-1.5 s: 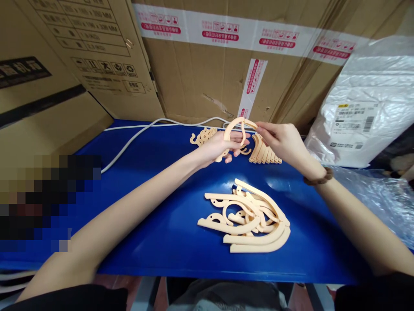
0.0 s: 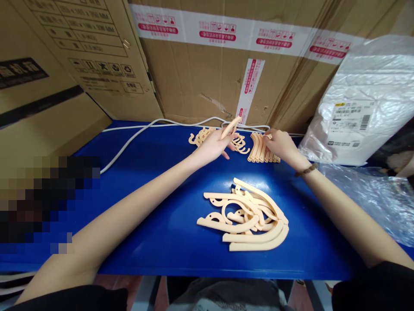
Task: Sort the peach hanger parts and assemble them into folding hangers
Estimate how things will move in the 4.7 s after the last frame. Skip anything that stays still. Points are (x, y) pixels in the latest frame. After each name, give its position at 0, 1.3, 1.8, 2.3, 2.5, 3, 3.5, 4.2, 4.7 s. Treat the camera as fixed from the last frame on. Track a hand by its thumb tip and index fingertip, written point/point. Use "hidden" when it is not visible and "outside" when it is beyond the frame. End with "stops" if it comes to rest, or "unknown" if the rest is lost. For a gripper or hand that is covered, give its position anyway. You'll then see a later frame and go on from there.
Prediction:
peach folding hanger: (229, 130) (228, 132) (227, 132) (227, 132) (227, 132) (251, 118) (271, 134) (275, 139) (277, 137)
curved peach hanger arm: (269, 140) (271, 149) (271, 148) (271, 149) (271, 149) (282, 155) stops
left hand: (236, 135)/(239, 132) (235, 129)/(240, 137) (230, 123)/(239, 131) unknown
right hand: (266, 137)/(264, 137) (256, 139)/(265, 137) (257, 139)/(265, 137) (257, 139)/(265, 137) (257, 138)/(267, 135) (250, 126)/(248, 128) (262, 118)/(255, 123) (269, 114)/(260, 116) (277, 105)/(268, 109)

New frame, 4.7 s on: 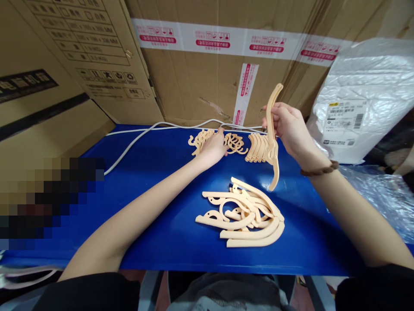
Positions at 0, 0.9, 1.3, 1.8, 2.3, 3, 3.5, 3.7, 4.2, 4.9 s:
peach folding hanger: (272, 136) (241, 123) (244, 129) (261, 128) (277, 123) (272, 148) (270, 148) (270, 148) (271, 148) (274, 146)
peach hanger end clip: hidden hidden hidden (242, 126) (203, 134) (201, 140) stops
left hand: (228, 147)/(225, 131) (233, 123)/(239, 127) (244, 125)/(245, 136) (244, 121)/(243, 135) (205, 129)/(205, 133) (208, 131)/(204, 129) (240, 149)/(244, 147) (238, 156)/(250, 154) (236, 157)/(254, 156) (236, 151)/(254, 147)
right hand: (270, 107)/(262, 111) (252, 126)/(252, 123) (252, 132)/(249, 130) (257, 121)/(257, 134) (272, 115)/(271, 117) (272, 150)/(268, 147) (270, 152)/(263, 151) (270, 152)/(263, 150) (269, 152)/(263, 150) (256, 167)/(251, 164)

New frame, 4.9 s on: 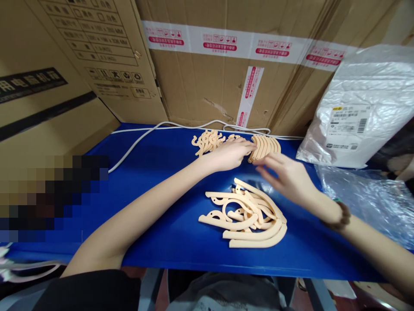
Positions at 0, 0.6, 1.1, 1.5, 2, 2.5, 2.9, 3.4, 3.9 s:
peach folding hanger: (242, 212) (253, 171) (280, 154) (299, 150) (260, 123) (246, 105) (240, 122) (232, 128) (230, 126)
peach hanger end clip: hidden hidden (232, 130) (206, 136) hidden hidden hidden hidden hidden
left hand: (240, 152)/(256, 149) (250, 116)/(253, 128) (246, 116)/(244, 121) (212, 122)/(207, 127) (230, 109)/(233, 129) (245, 125)/(252, 115) (241, 138)/(249, 134) (230, 137)/(233, 132) (230, 135)/(232, 130)
right hand: (259, 168)/(254, 165) (237, 140)/(245, 148) (259, 124)/(257, 127) (265, 122)/(257, 125) (291, 103)/(290, 106) (262, 119)/(262, 111) (259, 124)/(255, 124) (276, 137)/(278, 140) (272, 141)/(271, 148)

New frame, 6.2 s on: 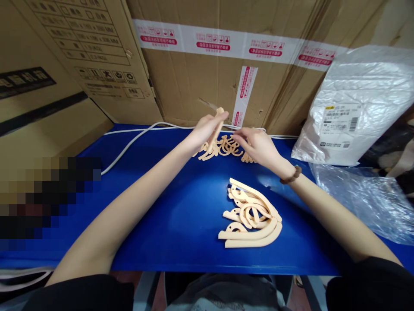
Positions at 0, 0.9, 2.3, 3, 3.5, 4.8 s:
peach folding hanger: hidden (281, 135) (253, 127) (270, 150) (270, 150) hidden
peach folding hanger: (269, 219) (269, 219) (269, 219) (269, 219) (269, 217) (284, 148)
peach hanger hook: hidden (238, 136) (234, 146) (234, 146) (234, 146) hidden
right hand: (234, 139)/(233, 139) (270, 104)/(260, 110) (254, 124)/(251, 134) (275, 150)/(271, 148) (273, 151)/(265, 146) (264, 118)/(259, 121)

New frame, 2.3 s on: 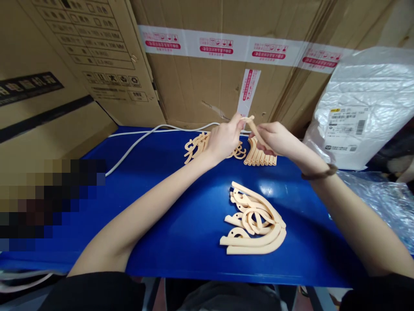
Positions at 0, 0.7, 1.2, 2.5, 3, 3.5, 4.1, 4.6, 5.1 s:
peach folding hanger: (255, 130) (273, 153) (273, 153) hidden hidden hidden hidden hidden hidden
peach folding hanger: (273, 225) (273, 225) (273, 223) (288, 151) (237, 115) (234, 137) (223, 145) (230, 146) (255, 131)
left hand: (242, 119)/(243, 126) (203, 139)/(198, 136) (244, 191)/(247, 183) (212, 132)/(203, 135) (231, 117)/(239, 123) (237, 153)/(243, 146) (232, 130)/(231, 144) (236, 134)/(235, 139) (240, 127)/(240, 136)
right hand: (257, 127)/(253, 137) (277, 153)/(274, 151) (276, 154)/(268, 149) (267, 121)/(262, 124) (268, 122)/(267, 119) (254, 133)/(250, 135) (276, 145)/(277, 153) (258, 137)/(264, 147) (254, 132)/(257, 139)

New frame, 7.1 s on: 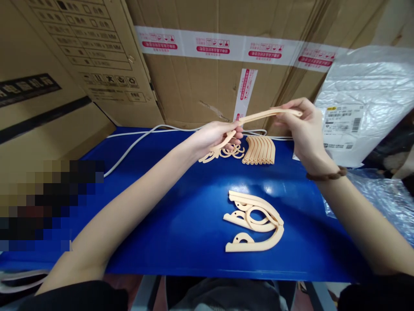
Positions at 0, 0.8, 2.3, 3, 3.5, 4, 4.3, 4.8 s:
peach folding hanger: (249, 119) (264, 124) hidden hidden hidden hidden hidden hidden
peach folding hanger: (265, 223) (265, 223) (265, 222) (265, 223) (263, 221) (279, 173) (276, 163) (275, 159)
peach hanger end clip: hidden (207, 136) (207, 147) (207, 147) (207, 147) hidden hidden hidden
peach hanger end clip: hidden hidden hidden hidden hidden hidden (233, 145) (206, 145)
left hand: (240, 123)/(243, 134) (211, 127)/(212, 133) (244, 203)/(241, 197) (241, 201)/(237, 197) (241, 187)/(242, 188) (248, 131)/(248, 143) (242, 124)/(237, 134) (216, 127)/(207, 132)
right hand: (279, 113)/(281, 110) (262, 125)/(261, 128) (259, 152)/(250, 149) (257, 152)/(250, 148) (259, 150)/(248, 139) (261, 137)/(257, 135) (257, 131)/(252, 136) (252, 129)/(248, 133)

